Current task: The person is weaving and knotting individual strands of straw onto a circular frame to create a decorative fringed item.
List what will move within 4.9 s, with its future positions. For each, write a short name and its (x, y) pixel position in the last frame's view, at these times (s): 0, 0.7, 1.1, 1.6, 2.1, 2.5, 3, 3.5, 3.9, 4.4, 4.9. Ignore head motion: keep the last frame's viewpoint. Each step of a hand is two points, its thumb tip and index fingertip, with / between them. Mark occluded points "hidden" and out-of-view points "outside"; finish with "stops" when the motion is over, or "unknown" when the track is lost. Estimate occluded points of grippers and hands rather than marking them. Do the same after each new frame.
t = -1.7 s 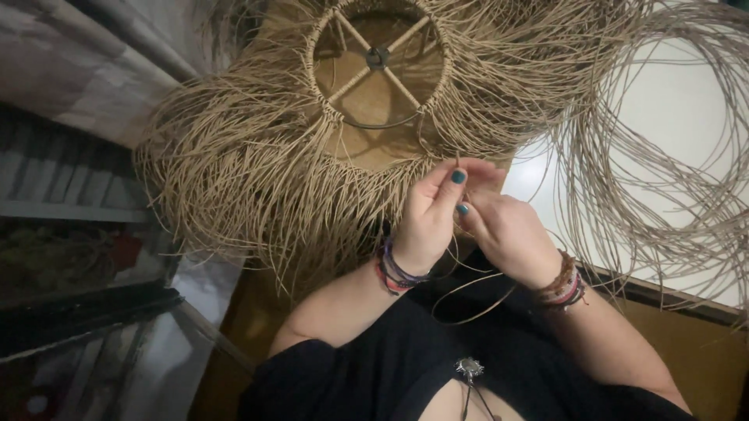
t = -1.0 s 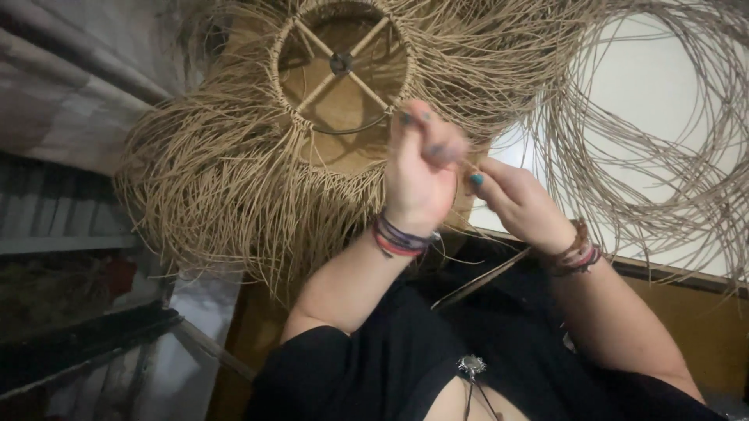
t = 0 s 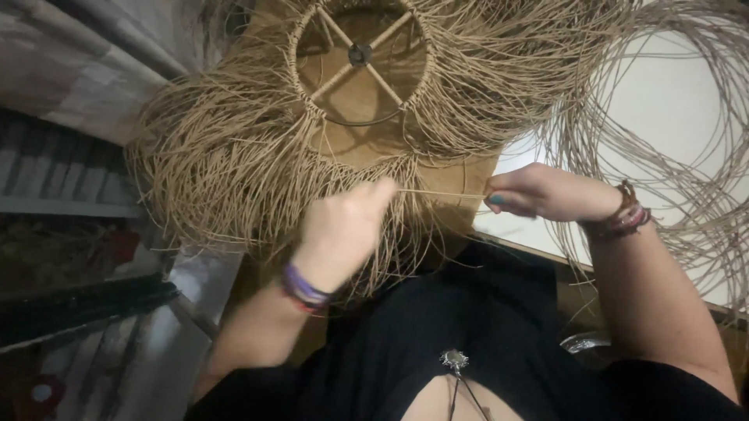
tan straw strand: (439, 194) (398, 235) (329, 120) (386, 136) (394, 117) (397, 131) (390, 180) (386, 132) (375, 116) (372, 137) (409, 239)
left hand: (385, 197)/(392, 193) (326, 247)/(351, 240) (371, 128)/(356, 83) (388, 190)/(403, 178) (393, 104)/(397, 113) (397, 114)/(369, 66) (366, 195)/(370, 146) (358, 70)/(356, 110) (335, 30)/(345, 69) (333, 145)/(361, 164) (373, 121)/(389, 115)
right hand: (497, 198)/(493, 209) (458, 211)/(453, 220) (381, 106)/(372, 101) (408, 155)/(395, 147) (408, 142)/(399, 134) (406, 151)/(403, 161) (396, 155)/(393, 165) (404, 148)/(396, 139) (407, 161)/(403, 159) (402, 179)/(381, 171) (377, 192)/(388, 199)

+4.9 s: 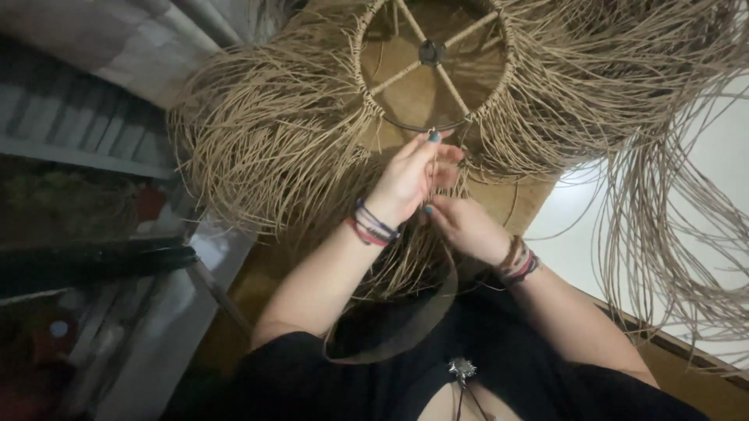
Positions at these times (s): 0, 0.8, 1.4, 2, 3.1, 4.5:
tan straw strand: (449, 263) (448, 228) (368, 219) hidden hidden hidden
tan straw strand: hidden hidden hidden hidden (649, 151) (595, 364)
left hand: (436, 136)/(451, 130) (439, 135)/(437, 139) (347, 165)/(351, 156) (399, 244)/(419, 232) (536, 157)/(548, 165) (720, 211)/(718, 222)
right hand: (422, 208)/(432, 215) (456, 136)/(435, 118) (449, 146)/(440, 119) (411, 232)/(388, 193) (738, 227)/(731, 213) outside

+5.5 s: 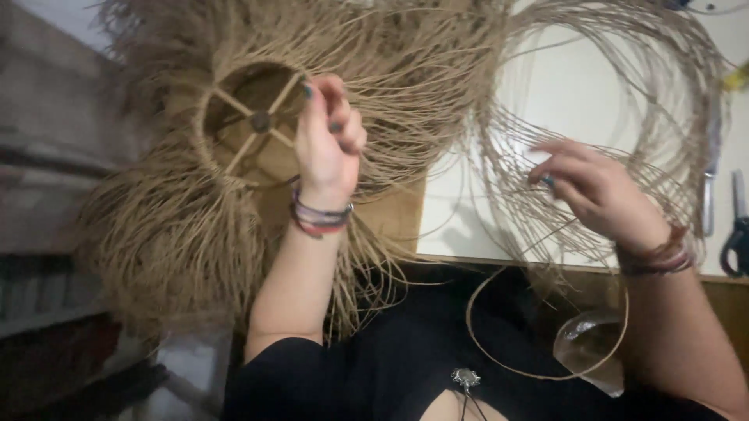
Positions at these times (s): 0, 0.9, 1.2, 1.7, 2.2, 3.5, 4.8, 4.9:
tan straw strand: (544, 377) (411, 410) (402, 413) (441, 359) (389, 246) (316, 264) (316, 170) (316, 172)
left hand: (310, 89)/(339, 92) (374, 237)/(394, 254) (349, 243)/(368, 216) (266, 199)/(295, 202) (393, 258)/(360, 207) (246, 293)/(265, 267) (303, 158)/(311, 162) (303, 151)/(306, 156)
right hand: (553, 180)/(531, 181) (376, 222)/(361, 230) (376, 229)/(369, 235) (410, 237)/(408, 240) (394, 253)/(389, 245) (371, 232)/(359, 238) (334, 181)/(323, 180) (334, 179)/(321, 174)

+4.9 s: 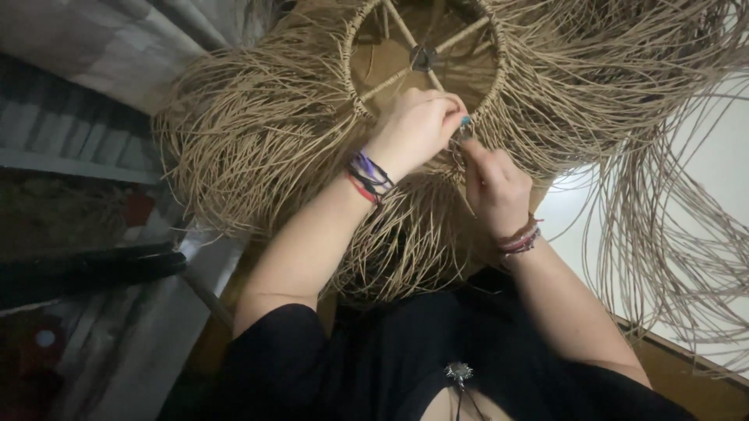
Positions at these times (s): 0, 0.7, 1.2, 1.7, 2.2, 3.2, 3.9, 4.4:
tan straw strand: (461, 140) (420, 205) (444, 161) (447, 148) (425, 132) (436, 255) (433, 223) (325, 192)
left hand: (463, 114)/(460, 119) (390, 190)/(391, 180) (443, 187)/(457, 178) (457, 91)/(435, 133) (394, 48)/(404, 91) (407, 165)/(408, 137) (375, 122)/(396, 109) (305, 224)/(310, 208)
right hand: (472, 155)/(465, 145) (451, 171)/(437, 181) (451, 177)/(436, 179) (458, 161)/(456, 151) (445, 168)/(441, 167) (422, 192)/(417, 198) (453, 143)/(437, 124) (441, 159)/(427, 115)

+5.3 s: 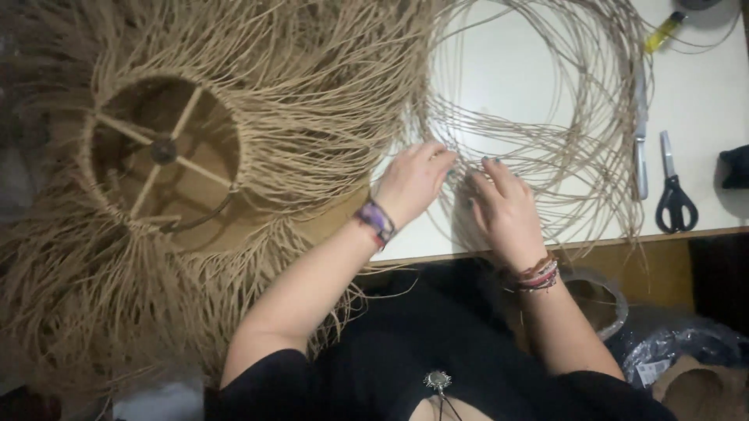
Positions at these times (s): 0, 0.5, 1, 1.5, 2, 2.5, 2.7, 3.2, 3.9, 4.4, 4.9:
tan straw strand: hidden (482, 145) (442, 147) (453, 239) (428, 235) (485, 266) (454, 302) (510, 325) (386, 267) (363, 277) (363, 285)
left hand: (449, 166)/(455, 159) (480, 85)/(476, 89) (394, 55)/(412, 60) (343, 135)/(353, 135) (317, 152)/(330, 153) (434, 245)/(457, 234) (450, 175)/(470, 165) (408, 201)/(421, 215) (264, 218)/(285, 210) (310, 239)/(316, 217) (336, 251)/(352, 244)
right hand: (474, 203)/(472, 177) (488, 204)/(481, 178) (493, 194)/(492, 167) (445, 262)/(432, 203) (520, 178)/(503, 185) (494, 159)/(484, 164) (485, 178)/(474, 188) (510, 166)/(499, 179) (402, 260)/(393, 259) (379, 272)/(363, 270) (383, 284)/(377, 301)

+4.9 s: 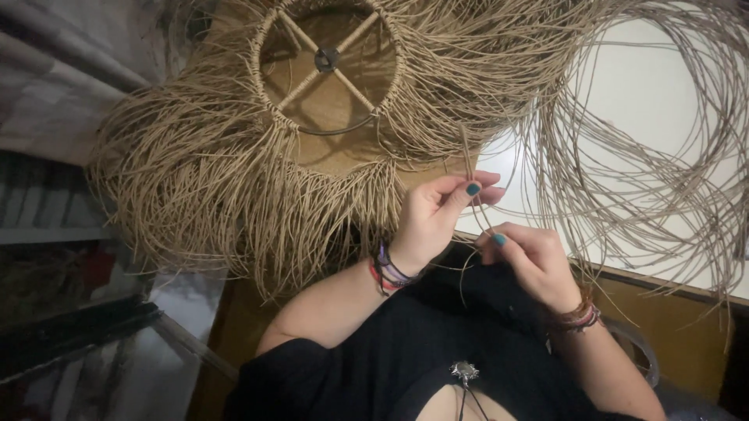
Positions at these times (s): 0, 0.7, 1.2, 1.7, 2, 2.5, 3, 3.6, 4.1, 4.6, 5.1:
tan straw strand: (483, 225) (445, 221) (454, 220) (386, 239) (386, 262) (306, 131) (367, 151) (366, 132) (360, 186) (375, 147) (353, 120)
left hand: (482, 180)/(496, 180) (358, 162)/(363, 150) (428, 239)/(430, 220) (299, 273)/(307, 275) (311, 286)/(330, 259) (343, 128)/(334, 102) (388, 201)/(400, 195) (360, 56)/(360, 86) (279, 217)/(277, 213) (352, 123)/(363, 146) (307, 43)/(319, 87)
right hand: (496, 233)/(479, 249) (499, 232)/(494, 241) (479, 215)/(468, 219) (458, 226)/(458, 231) (455, 229)/(442, 235) (347, 112)/(347, 107) (381, 174)/(355, 163) (385, 157)/(377, 156) (391, 153)/(379, 166) (387, 145)/(377, 137) (385, 159)/(382, 159)

